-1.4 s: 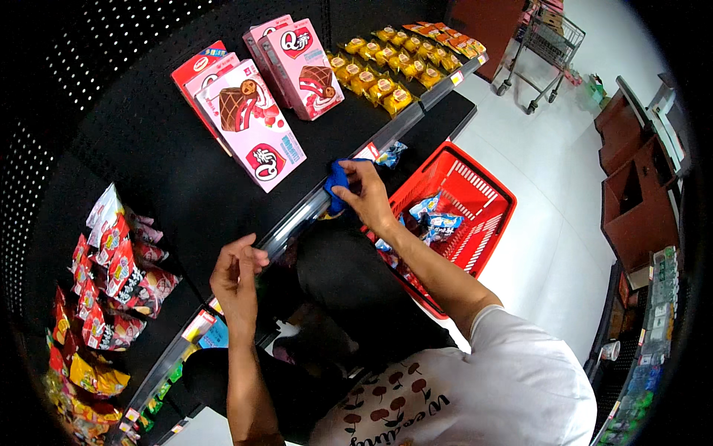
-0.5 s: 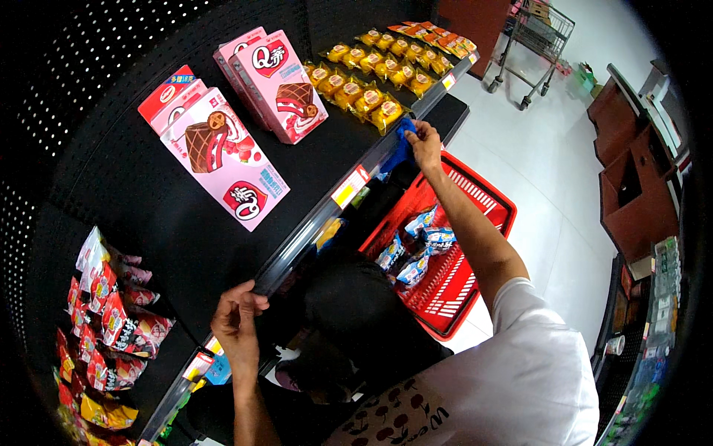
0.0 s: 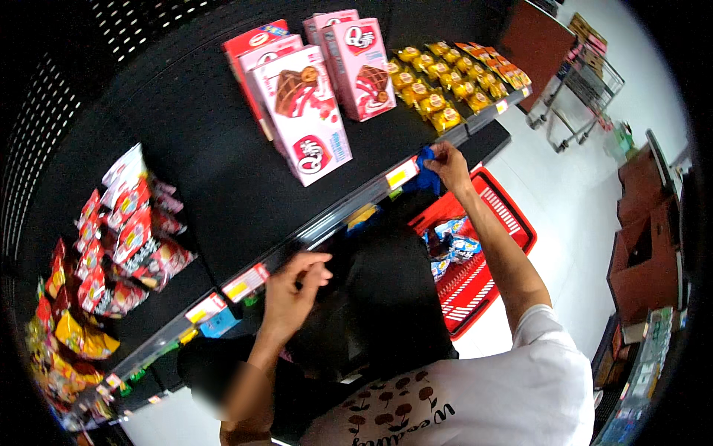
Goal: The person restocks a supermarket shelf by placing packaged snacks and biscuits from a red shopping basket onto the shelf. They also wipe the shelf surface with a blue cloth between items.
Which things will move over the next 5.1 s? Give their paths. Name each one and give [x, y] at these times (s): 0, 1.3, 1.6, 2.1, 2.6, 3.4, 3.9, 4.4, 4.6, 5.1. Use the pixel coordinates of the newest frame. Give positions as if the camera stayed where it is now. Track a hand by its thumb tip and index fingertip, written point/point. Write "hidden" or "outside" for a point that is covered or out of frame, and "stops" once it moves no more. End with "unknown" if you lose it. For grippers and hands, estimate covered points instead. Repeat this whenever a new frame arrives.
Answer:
blue cloth: [426, 171] [243, 310] [206, 321] [165, 348] [192, 339] [239, 237] [215, 190] [223, 143] [226, 141] [254, 203]
left hand: [319, 266]/[326, 258] [383, 324]/[388, 314] [386, 330]/[389, 322] [384, 337]/[387, 327] [381, 341]/[385, 330] [365, 345]/[366, 338] [334, 327]/[336, 316] [348, 330]/[352, 319] [341, 329]/[344, 319] [339, 319]/[342, 313]
right hand: [424, 162]/[432, 153] [237, 297]/[242, 289] [201, 306]/[197, 297] [166, 348]/[155, 336] [192, 335]/[179, 328] [252, 267]/[238, 255] [223, 208]/[207, 200] [221, 164]/[214, 149] [228, 163]/[220, 148] [273, 221]/[251, 212]

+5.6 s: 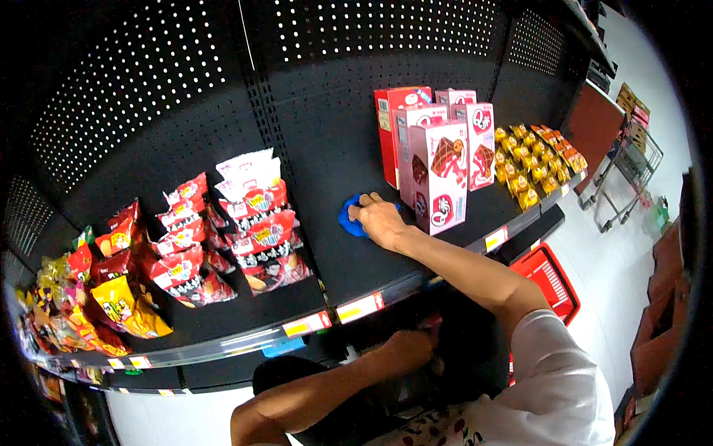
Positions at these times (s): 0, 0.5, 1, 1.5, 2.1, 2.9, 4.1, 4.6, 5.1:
blue cloth: [353, 216] outside [336, 132] [302, 53] [302, 129] [350, 173] [572, 304] [545, 339] [545, 339]
left hand: [421, 354]/[422, 347] [427, 359]/[428, 350] [435, 360]/[428, 358] [433, 356]/[432, 349] [432, 355]/[432, 350] [426, 347]/[428, 338] [416, 344]/[414, 338] [413, 341]/[412, 336] [411, 336]/[409, 330]
right hand: [366, 222]/[355, 216] outside [345, 139]/[341, 130] [320, 37]/[318, 28] [312, 136]/[303, 127] [353, 179]/[350, 171] [589, 282]/[582, 290] [559, 360]/[563, 360] [496, 328]/[494, 316]

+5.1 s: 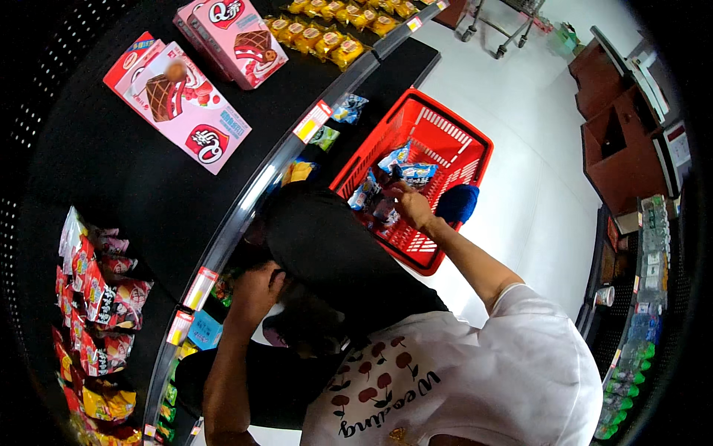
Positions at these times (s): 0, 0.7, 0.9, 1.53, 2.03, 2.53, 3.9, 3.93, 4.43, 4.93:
blue snack bag: [384, 214] [391, 210] [398, 199] [112, 269] [105, 248] [115, 240] [107, 175] stops
left hand: [282, 276]/[279, 270] [281, 276]/[273, 280] [276, 275]/[269, 275] [145, 255]/[143, 235] [159, 232]/[122, 227] [166, 224]/[145, 218] [125, 196]/[108, 196] [126, 195]/[108, 195] [128, 194]/[109, 194] [131, 193]/[112, 193]
right hand: [397, 204]/[388, 193] [397, 198]/[395, 195] [418, 189]/[414, 185] [205, 105]/[194, 94] [116, 188]/[113, 182] [130, 187]/[115, 170] [132, 170]/[136, 139] [133, 169]/[136, 140] [136, 169]/[137, 141] [139, 169]/[139, 143]

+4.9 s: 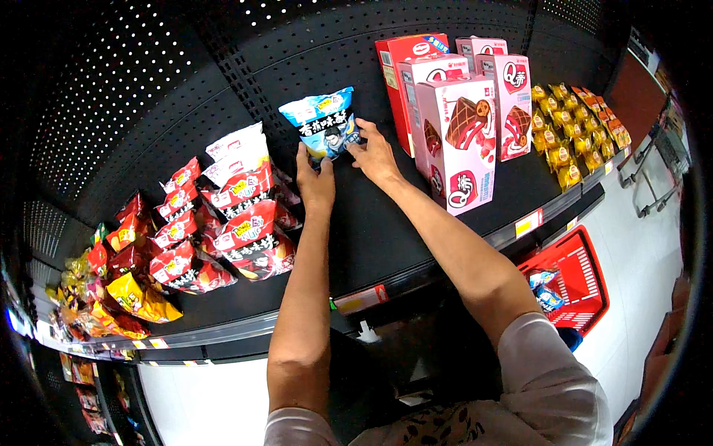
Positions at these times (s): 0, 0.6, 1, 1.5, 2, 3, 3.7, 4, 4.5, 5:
blue snack bag: hidden hidden hidden hidden hidden [514, 297] [514, 297] [510, 300] [518, 311] [568, 316]
left hand: [325, 159]/[301, 143] [331, 170]/[304, 158] [357, 179]/[360, 178] [361, 191]/[380, 192] [370, 186]/[382, 203] [334, 189]/[343, 211] [364, 206]/[373, 226] [371, 209]/[379, 228] [374, 210]/[383, 232] [385, 214]/[395, 235]
right hand: [347, 145]/[358, 122] [360, 160]/[366, 146] [350, 182]/[345, 192] [365, 181]/[355, 194] [375, 180]/[355, 180] [441, 323]/[442, 321] [513, 293]/[517, 283] [506, 288]/[512, 274] [518, 297]/[516, 293] [570, 303]/[570, 299]

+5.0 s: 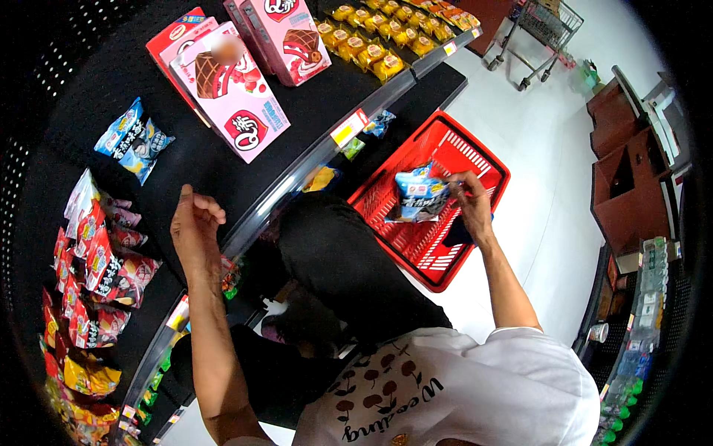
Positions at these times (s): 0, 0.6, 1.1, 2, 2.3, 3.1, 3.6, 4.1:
blue snack bag: [421, 195] [250, 168] [125, 193] [152, 178] [149, 168] [141, 156] stops
left hand: [184, 189]/[202, 203] [278, 214]/[238, 162] [167, 204]/[157, 195] [168, 193]/[170, 195] [164, 191]/[157, 188] [154, 180]/[140, 181] stops
right hand: [451, 185]/[449, 181] [385, 93]/[378, 84] [186, 157]/[182, 113] [191, 166]/[189, 141] [186, 162]/[185, 135] [174, 157]/[173, 129] [180, 157]/[178, 130] [183, 156]/[179, 132]

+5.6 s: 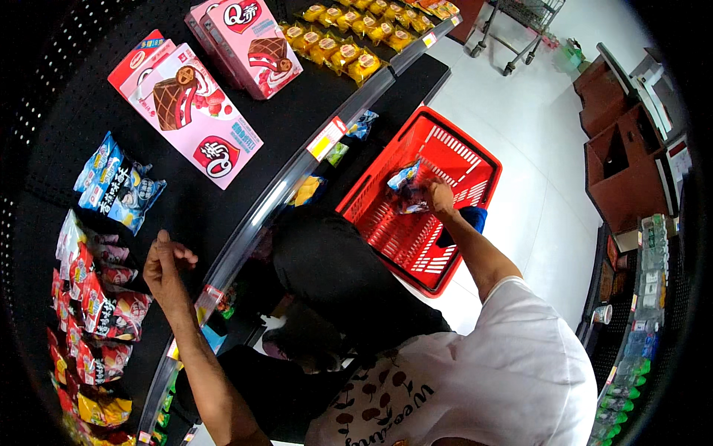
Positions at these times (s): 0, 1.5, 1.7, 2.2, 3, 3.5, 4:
blue snack bag: [413, 197] [131, 226] [130, 216] [134, 199] [135, 197] [137, 205] [137, 205]
left hand: [160, 235]/[179, 252] [162, 235]/[126, 226] [155, 225]/[129, 218] [151, 226]/[126, 220] [154, 231]/[127, 225] [151, 251]/[135, 246] [163, 249]/[175, 247]
right hand: [426, 192]/[424, 184] [125, 198]/[121, 196] [121, 194]/[114, 189] [170, 199]/[167, 170] [177, 204]/[170, 177] [183, 228]/[170, 208] [412, 175]/[407, 163]

